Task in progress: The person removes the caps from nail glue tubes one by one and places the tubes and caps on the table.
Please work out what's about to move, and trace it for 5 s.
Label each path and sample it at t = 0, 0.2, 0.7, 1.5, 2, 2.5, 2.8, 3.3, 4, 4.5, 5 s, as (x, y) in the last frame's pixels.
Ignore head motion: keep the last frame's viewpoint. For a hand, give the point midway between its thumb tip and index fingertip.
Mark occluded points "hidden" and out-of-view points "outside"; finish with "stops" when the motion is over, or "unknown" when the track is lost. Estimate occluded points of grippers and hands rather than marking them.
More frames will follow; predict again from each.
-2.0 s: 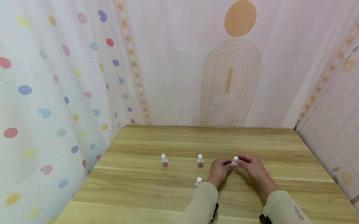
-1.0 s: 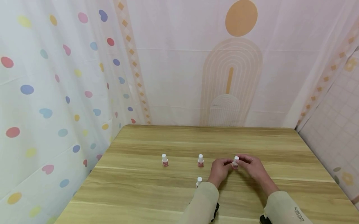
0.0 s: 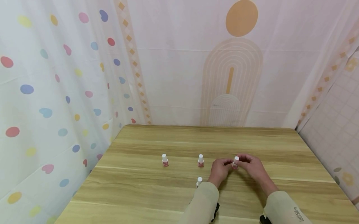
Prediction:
white nail glue cap with brush: (236, 159) (237, 158) (238, 156) (241, 155) (243, 155) (245, 155) (246, 155) (248, 155) stops
right hand: (226, 157) (226, 158) (227, 154) (231, 152) (233, 152) (235, 153) (236, 153) (240, 152) stops

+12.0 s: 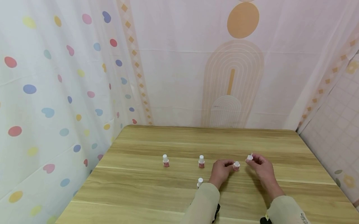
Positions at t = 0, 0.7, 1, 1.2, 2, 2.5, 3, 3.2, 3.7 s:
white nail glue cap with brush: (250, 158) (248, 164) (248, 165) stops
left hand: (227, 165) (227, 165) (228, 165) (228, 165) (228, 166) (228, 165) (227, 163) (225, 160) (224, 145)
right hand: (238, 158) (237, 163) (237, 166) (237, 167) (237, 168) (237, 167) (237, 166) (237, 164) (241, 149)

